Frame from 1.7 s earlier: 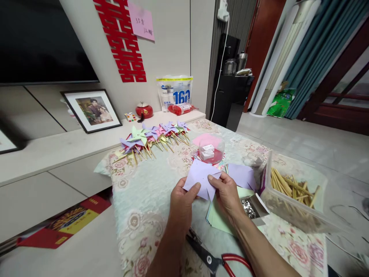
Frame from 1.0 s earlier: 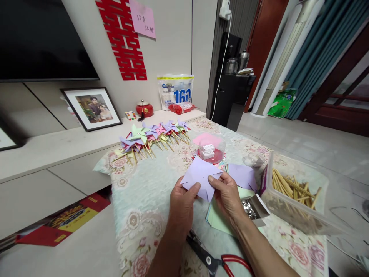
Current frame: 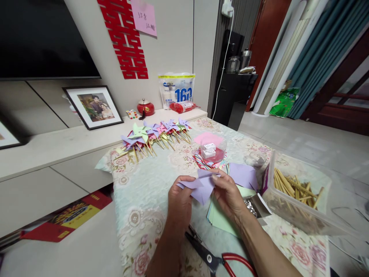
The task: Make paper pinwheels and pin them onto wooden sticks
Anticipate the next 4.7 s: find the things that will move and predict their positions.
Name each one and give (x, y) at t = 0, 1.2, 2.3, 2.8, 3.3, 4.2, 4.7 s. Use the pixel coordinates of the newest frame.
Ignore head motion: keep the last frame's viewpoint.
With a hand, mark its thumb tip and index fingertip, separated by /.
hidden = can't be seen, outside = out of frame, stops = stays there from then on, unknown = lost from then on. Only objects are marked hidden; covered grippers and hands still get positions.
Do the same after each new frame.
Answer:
purple paper square: (201, 185) (200, 192) (200, 193) (198, 194) (199, 197) (200, 195) (205, 184)
left hand: (198, 183)/(193, 181) (195, 178)/(195, 175) (200, 180)/(199, 188) (200, 182)/(201, 186) (203, 186)/(202, 191) (198, 179)/(202, 177) (200, 181)/(200, 173)
right hand: (213, 176)/(210, 171) (203, 186)/(207, 188) (203, 185)/(208, 189) (202, 191)/(204, 188) (202, 192)/(199, 185) (204, 187)/(205, 187) (210, 180)/(212, 179)

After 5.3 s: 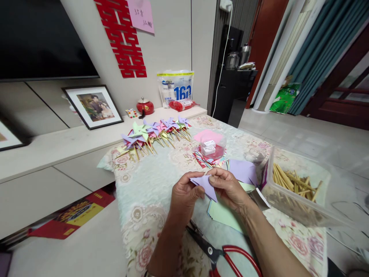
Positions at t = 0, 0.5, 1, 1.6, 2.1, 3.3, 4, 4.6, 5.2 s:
purple paper square: (205, 184) (205, 183) (195, 178) (178, 170) (175, 170) (181, 174) (182, 177) (188, 180) (182, 173)
red-handled scissors: (215, 254) (215, 254) (215, 254) (215, 254) (207, 256) hidden (209, 232) (214, 226) (215, 229)
left hand: (205, 186)/(203, 176) (205, 180)/(201, 175) (197, 175)/(194, 179) (182, 171)/(178, 176) (178, 171)/(175, 175) (179, 172)/(178, 171) (180, 173)/(179, 172) (188, 176)/(186, 174) (180, 173)/(179, 172)
right hand: (208, 179)/(208, 178) (206, 177)/(211, 180) (200, 182)/(206, 187) (194, 204)/(199, 207) (201, 236)/(198, 230) unknown

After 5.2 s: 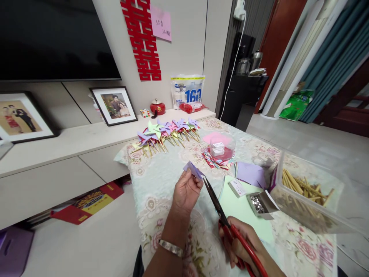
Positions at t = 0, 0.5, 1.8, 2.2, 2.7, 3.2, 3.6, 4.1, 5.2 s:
purple paper square: (194, 169) (192, 167) (193, 167) (194, 168) (204, 174) (203, 172) (203, 171) (211, 176) (210, 179)
red-handled scissors: (225, 222) (225, 220) (225, 219) (225, 219) (227, 217) (228, 217) (240, 206) (244, 171) (250, 174)
left hand: (192, 169)/(191, 169) (190, 169)/(190, 167) (191, 168)/(189, 168) (194, 168)/(191, 168) (205, 173)/(200, 175) (205, 173)/(201, 175) (204, 169)/(201, 173) (210, 176)/(211, 175) (209, 178)/(205, 175)
right hand: (226, 238)/(223, 242) (226, 234)/(225, 243) (224, 231)/(226, 244) (223, 231)/(225, 243) (228, 224)/(225, 239) (225, 226)/(222, 236) (223, 222)/(227, 220) (226, 174)/(229, 173) (234, 184)/(233, 182)

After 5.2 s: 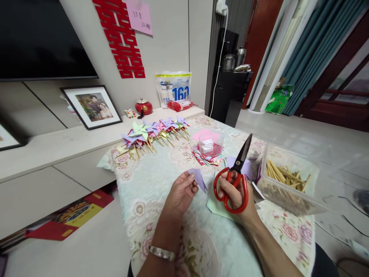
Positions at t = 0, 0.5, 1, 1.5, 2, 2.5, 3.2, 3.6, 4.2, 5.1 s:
purple paper square: (198, 178) (185, 173) (183, 172) (183, 171) (187, 172) (190, 173) (189, 173) (184, 172) (183, 174) (189, 173)
red-handled scissors: (236, 169) (223, 212) (219, 219) (219, 217) (219, 215) (220, 214) (222, 213) (222, 216) (220, 219) (220, 215)
left hand: (197, 176)/(194, 174) (183, 170)/(180, 168) (182, 169)/(179, 168) (182, 170)/(179, 168) (187, 171)/(182, 171) (190, 172)/(185, 172) (187, 171)/(184, 169) (181, 172)/(180, 167) (183, 171)/(179, 169) (190, 171)/(185, 170)
right hand: (221, 181)/(221, 178) (232, 226)/(218, 235) (224, 233)/(219, 236) (227, 232)/(221, 233) (219, 231)/(222, 239) (219, 221)/(219, 236) (218, 224)/(218, 232) (231, 228)/(221, 236) (224, 240)/(220, 237) (218, 232)/(222, 237)

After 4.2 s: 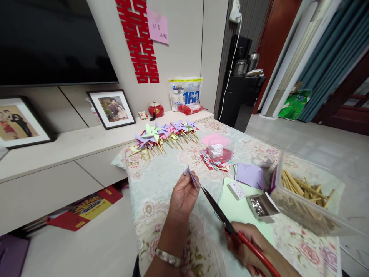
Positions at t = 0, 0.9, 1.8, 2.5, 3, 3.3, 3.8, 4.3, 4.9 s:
purple paper square: (193, 177) (199, 177) (203, 177) (203, 178) (203, 178) (203, 178) (189, 172) (196, 174) (207, 182)
red-handled scissors: (230, 228) (230, 224) (229, 220) (229, 219) (230, 219) (230, 219) (231, 222) (206, 227) (206, 225)
left hand: (192, 174)/(189, 172) (200, 174)/(195, 174) (203, 176)/(197, 175) (203, 176)/(198, 176) (203, 176)/(198, 176) (203, 176)/(198, 176) (187, 172)/(183, 170) (194, 173)/(188, 173) (206, 176)/(200, 178)
right hand: (234, 251)/(229, 248) (228, 242)/(232, 247) (226, 232)/(232, 243) (227, 231)/(230, 243) (231, 229)/(229, 244) (231, 231)/(228, 242) (228, 240)/(238, 244) (219, 249)/(219, 241) (211, 172)/(212, 176)

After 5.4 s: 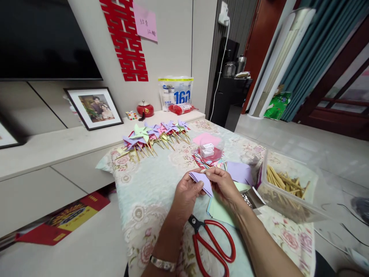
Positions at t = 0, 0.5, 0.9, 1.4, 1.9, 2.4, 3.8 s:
purple paper square: (202, 181) (201, 178) (198, 176) (205, 173) (205, 171) (206, 173) (194, 171)
left hand: (205, 182)/(200, 171) (203, 179)/(197, 175) (201, 176)/(195, 177) (202, 178)/(200, 180) (209, 184)/(201, 175) (207, 185)/(202, 172) (192, 174)/(189, 172)
right hand: (205, 173)/(206, 175) (206, 170)/(206, 178) (200, 179)/(198, 180) (208, 168)/(206, 178) (207, 170)/(208, 175) (210, 167)/(208, 174) (202, 177)/(202, 178)

